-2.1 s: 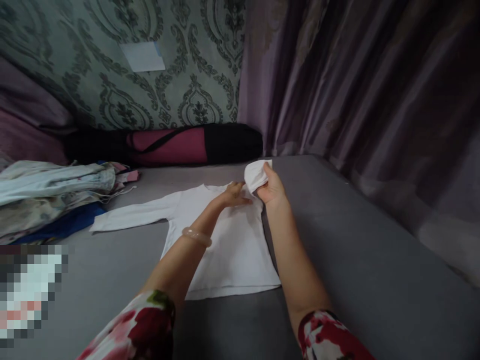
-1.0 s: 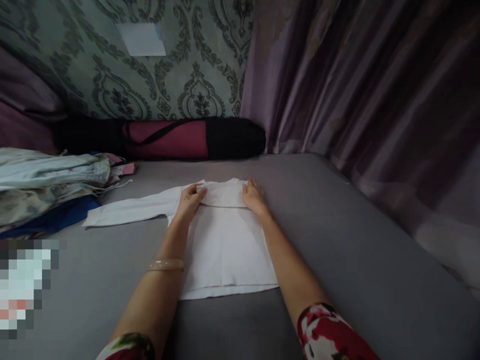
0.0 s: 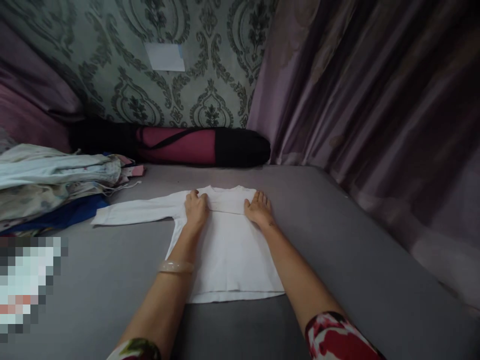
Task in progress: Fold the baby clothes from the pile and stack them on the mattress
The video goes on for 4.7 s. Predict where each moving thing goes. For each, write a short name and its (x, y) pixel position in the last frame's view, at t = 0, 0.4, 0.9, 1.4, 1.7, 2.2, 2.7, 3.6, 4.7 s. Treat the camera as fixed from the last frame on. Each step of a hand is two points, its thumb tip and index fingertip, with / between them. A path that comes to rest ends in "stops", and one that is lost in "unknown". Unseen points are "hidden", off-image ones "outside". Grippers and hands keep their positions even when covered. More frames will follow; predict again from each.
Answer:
white long-sleeved baby shirt: (227, 240) (220, 240) (220, 240) (220, 240) (220, 240) (220, 240) (217, 240) (213, 241) (213, 243)
left hand: (203, 201)/(207, 197) (225, 204)/(221, 195) (224, 204)/(221, 194) (183, 206)/(182, 195) (156, 201)/(155, 195) (114, 214)/(97, 217) (118, 218)/(97, 223) (110, 206)/(99, 209) (163, 173)/(163, 176)
right hand: (248, 200)/(259, 193) (229, 202)/(230, 191) (245, 199)/(254, 190) (225, 202)/(230, 189) (207, 209)/(209, 197) (199, 196)/(206, 186) (191, 189)/(190, 188) (185, 191)/(182, 188) (210, 195)/(203, 200)

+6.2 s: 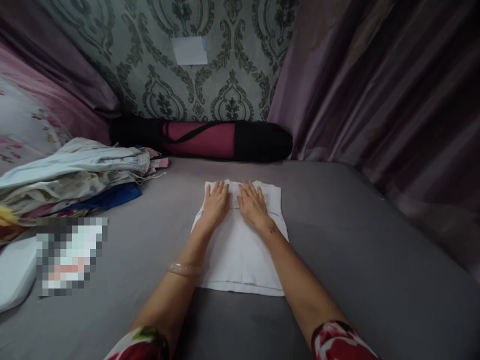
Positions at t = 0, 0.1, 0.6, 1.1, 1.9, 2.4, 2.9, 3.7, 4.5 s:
left hand: (226, 196)/(226, 186) (231, 200)/(230, 189) (224, 195)/(214, 187) (222, 197)/(217, 189) (230, 193)/(229, 182) (227, 201)/(224, 187) (216, 232)/(218, 213) (204, 245)/(205, 238) (216, 291)/(228, 263)
right hand: (240, 197)/(240, 186) (233, 203)/(231, 191) (245, 200)/(253, 190) (252, 197)/(260, 191) (256, 193)/(254, 184) (254, 201)/(254, 189) (262, 236)/(258, 217) (274, 267)/(266, 262) (243, 319)/(226, 289)

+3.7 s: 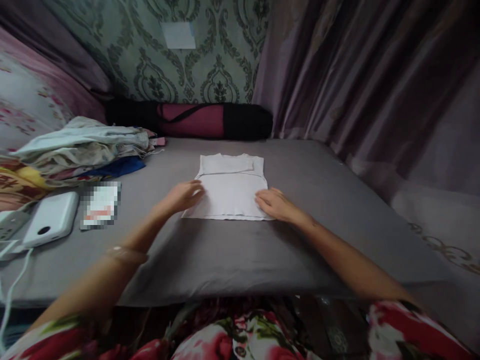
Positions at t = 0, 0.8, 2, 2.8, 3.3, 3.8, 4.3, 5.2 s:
left hand: (205, 194)/(205, 193) (216, 220)/(224, 206) (193, 212)/(193, 214) (186, 207)/(195, 202) (181, 216)/(188, 218) (194, 174)/(195, 174) (201, 165)/(202, 164) (201, 166)/(196, 169)
right hand: (257, 201)/(252, 204) (236, 231)/(224, 218) (274, 218)/(267, 219) (279, 204)/(272, 201) (286, 220)/(278, 221) (270, 172)/(268, 171) (265, 166)/(264, 166) (266, 172)/(268, 173)

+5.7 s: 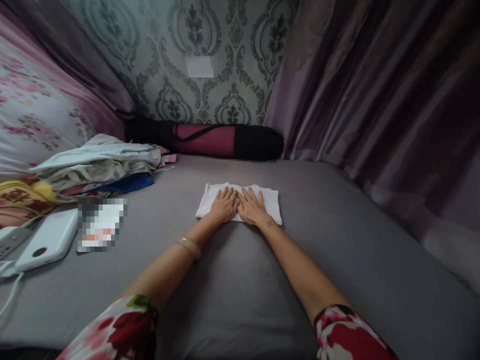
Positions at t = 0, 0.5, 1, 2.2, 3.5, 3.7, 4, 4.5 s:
left hand: (239, 202)/(236, 192) (238, 200)/(237, 192) (238, 198)/(237, 189) (222, 201)/(215, 190) (208, 193)/(211, 189) (206, 191)/(210, 187) (200, 188)/(205, 185) (198, 187)/(204, 185)
right hand: (240, 204)/(237, 193) (241, 201)/(237, 192) (241, 198)/(241, 189) (260, 202)/(267, 192) (248, 197)/(254, 187) (237, 192)/(242, 184) (224, 195)/(228, 186) (213, 192)/(219, 182)

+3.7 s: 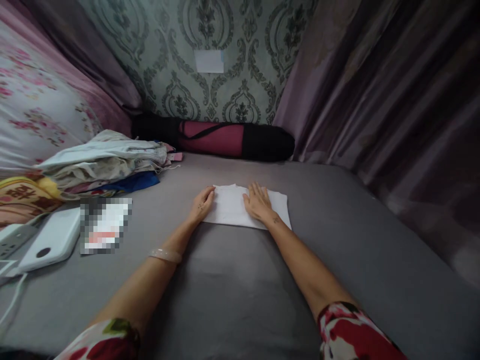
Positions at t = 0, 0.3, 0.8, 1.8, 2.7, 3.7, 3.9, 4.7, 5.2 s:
white long-sleeved baby shirt: (245, 207) (245, 207) (245, 207) (245, 207) (245, 207) (245, 207) (245, 207) (247, 205) (256, 168)
left hand: (213, 193)/(217, 189) (206, 190)/(211, 187) (204, 189)/(210, 186) (236, 209)/(239, 198) (233, 203)/(228, 192) (234, 200)/(230, 190) (235, 205)/(230, 194) (227, 189)/(224, 188) (216, 168)/(220, 163)
right hand: (244, 195)/(250, 186) (230, 198)/(235, 188) (220, 194)/(225, 184) (239, 208)/(241, 195) (267, 205)/(274, 196) (270, 205)/(275, 195) (270, 210)/(273, 199) (280, 194)/(277, 192) (299, 181)/(295, 176)

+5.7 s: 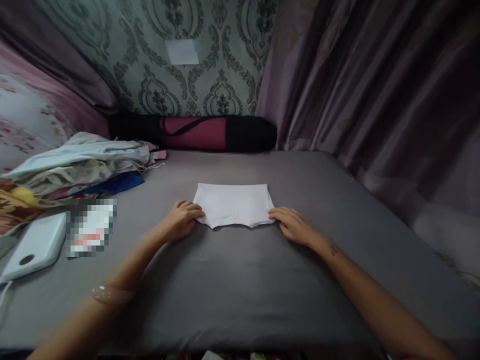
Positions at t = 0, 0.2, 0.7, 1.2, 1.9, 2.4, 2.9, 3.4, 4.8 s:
white long-sleeved baby shirt: (234, 205) (232, 203) (232, 203) (232, 203) (232, 203) (232, 203) (232, 203) (232, 203) (319, 207)
left hand: (193, 219)/(205, 219) (204, 205)/(214, 200) (230, 196)/(229, 187) (226, 196)/(223, 188) (209, 196)/(205, 187) (231, 205)/(227, 194) (227, 206)/(220, 195) (196, 197)/(191, 202) (298, 185)/(293, 189)
right hand: (283, 222)/(268, 220) (262, 208)/(251, 201) (232, 199)/(231, 187) (241, 199)/(241, 188) (258, 195)/(261, 187) (233, 205)/(234, 192) (236, 208)/(237, 196) (274, 200)/(273, 202) (362, 205)/(356, 206)

